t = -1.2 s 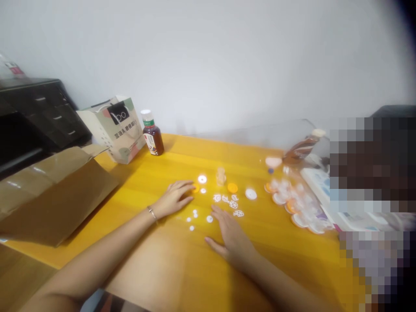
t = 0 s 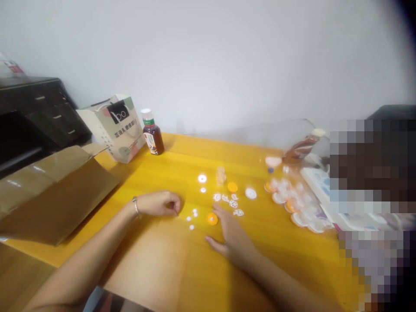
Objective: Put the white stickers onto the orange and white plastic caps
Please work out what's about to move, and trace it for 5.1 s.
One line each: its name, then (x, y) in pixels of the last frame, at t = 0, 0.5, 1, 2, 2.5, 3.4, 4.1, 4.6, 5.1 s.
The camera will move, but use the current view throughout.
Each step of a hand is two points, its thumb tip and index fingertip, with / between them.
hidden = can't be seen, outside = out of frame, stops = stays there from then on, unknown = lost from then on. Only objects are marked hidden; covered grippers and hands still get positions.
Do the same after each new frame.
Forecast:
left hand: (176, 214)/(178, 213) (176, 216)/(177, 217) (199, 206)/(197, 208) (212, 219)/(214, 217) (211, 222)/(216, 219) (212, 219)/(213, 219) (209, 220)/(215, 213) (208, 224)/(217, 217) (208, 224)/(216, 217)
right hand: (211, 236)/(212, 210) (211, 233)/(213, 208) (220, 222)/(221, 209) (218, 220)/(217, 223) (218, 219)/(216, 222) (215, 225)/(215, 212) (218, 221)/(216, 212) (218, 221)/(214, 213) (217, 220)/(214, 216)

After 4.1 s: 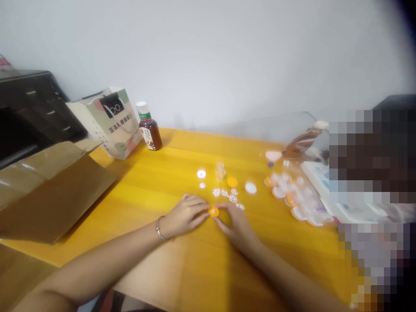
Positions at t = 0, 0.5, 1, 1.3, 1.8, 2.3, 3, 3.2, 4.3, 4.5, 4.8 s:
tiny white round piece: (194, 207) (194, 207) (194, 207) (194, 207) (194, 207) (194, 206) (197, 204) (205, 209) (212, 213) stops
left hand: (209, 215)/(215, 209) (208, 219)/(217, 212) (208, 220)/(216, 213) (208, 219)/(215, 213) (196, 203)/(204, 198) (195, 206)/(197, 206) (197, 204)/(197, 204) (203, 210)/(204, 208) (207, 218)/(211, 215) (206, 219)/(210, 216) (201, 216)/(206, 213)

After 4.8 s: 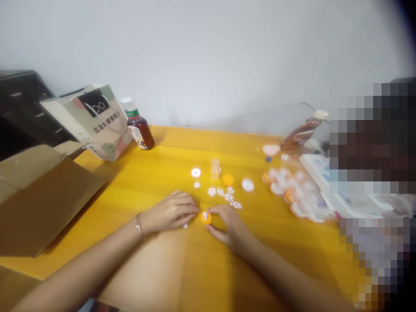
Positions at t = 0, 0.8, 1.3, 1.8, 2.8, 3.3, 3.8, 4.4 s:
tiny white round piece: hidden (191, 211) hidden hidden (204, 221) (204, 220) (203, 221) hidden
left hand: (194, 219)/(200, 215) (187, 219)/(189, 224) (201, 222)/(200, 222) (198, 222)/(201, 222) (198, 223)/(202, 220) (198, 229)/(205, 223) (197, 228)/(204, 226) (206, 219)/(208, 220)

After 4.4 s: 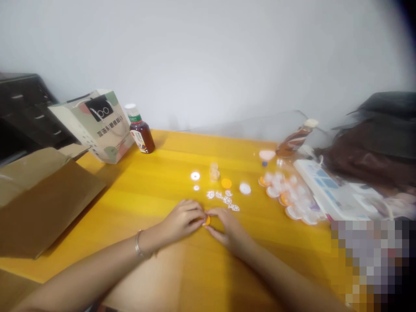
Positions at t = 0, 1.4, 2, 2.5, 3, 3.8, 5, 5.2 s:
orange plastic cap: (206, 220) (206, 221) (208, 218) (211, 211) (211, 212) (210, 215) hidden hidden
large white plastic cap: (244, 188) (248, 190) (218, 185) (201, 202) (207, 211) (206, 215) (205, 222) (205, 223)
left hand: (205, 220)/(207, 221) (248, 196)/(253, 192) (215, 187)/(223, 178) (199, 204)/(204, 195) (206, 217)/(213, 204) (206, 221)/(214, 209) (206, 229)/(217, 217) (208, 233)/(216, 218)
right hand: (210, 226)/(207, 216) (207, 228)/(207, 215) (209, 224)/(209, 212) (212, 217)/(212, 207) (210, 219)/(210, 207) (208, 223)/(209, 211) stops

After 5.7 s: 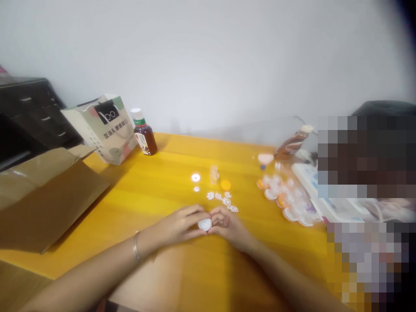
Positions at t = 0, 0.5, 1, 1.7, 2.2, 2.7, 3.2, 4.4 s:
white patterned sticker piece: (233, 209) (231, 207) (230, 207) (220, 208) (217, 205) (214, 209) (211, 211) (209, 212)
white patterned sticker piece: (210, 196) (210, 196) (210, 196) (211, 195) (200, 196) (195, 199) (197, 200) (209, 212)
left hand: (206, 231)/(213, 220) (201, 232)/(211, 225) (204, 223)/(209, 208) (212, 199)/(214, 200) (200, 198)/(205, 194) (196, 201)/(199, 194) (196, 201)/(196, 196) (207, 214)/(215, 205)
right hand: (207, 230)/(210, 217) (231, 202)/(231, 203) (231, 211)/(230, 212) (221, 205)/(222, 200) (221, 205)/(225, 205) (215, 211)/(223, 212) (214, 213)/(213, 210) (214, 214)/(212, 218)

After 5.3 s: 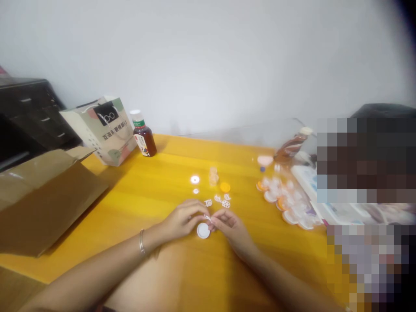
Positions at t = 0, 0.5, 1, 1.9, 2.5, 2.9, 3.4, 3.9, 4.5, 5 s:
white patterned sticker piece: (209, 218) (215, 209) (213, 209) (214, 207) (210, 210) (211, 209) (209, 214) (210, 214) (210, 214) (205, 213)
white patterned sticker piece: (208, 218) (215, 209) (213, 209) (214, 207) (210, 211) (211, 210) (209, 214) (210, 214) (210, 214) (205, 213)
white patterned sticker piece: (208, 203) (208, 205) (201, 204) (205, 207) (207, 212) (200, 211) (204, 210) (208, 213) (209, 214) (205, 214)
left hand: (205, 216)/(212, 215) (205, 215)/(212, 210) (201, 205)/(201, 206) (204, 207)/(205, 202) (208, 216)/(205, 216) (202, 211)/(207, 206) (204, 211)/(206, 207) (206, 214)/(211, 210) (208, 213)/(215, 208) (207, 214)/(209, 206)
right hand: (213, 217)/(213, 220) (215, 214)/(217, 206) (215, 214)/(218, 215) (215, 215)/(219, 213) (212, 218)/(215, 217) (214, 217)/(216, 215) (211, 220)/(213, 219) (210, 220)/(213, 221) (213, 214)/(211, 220) (207, 229)/(210, 217)

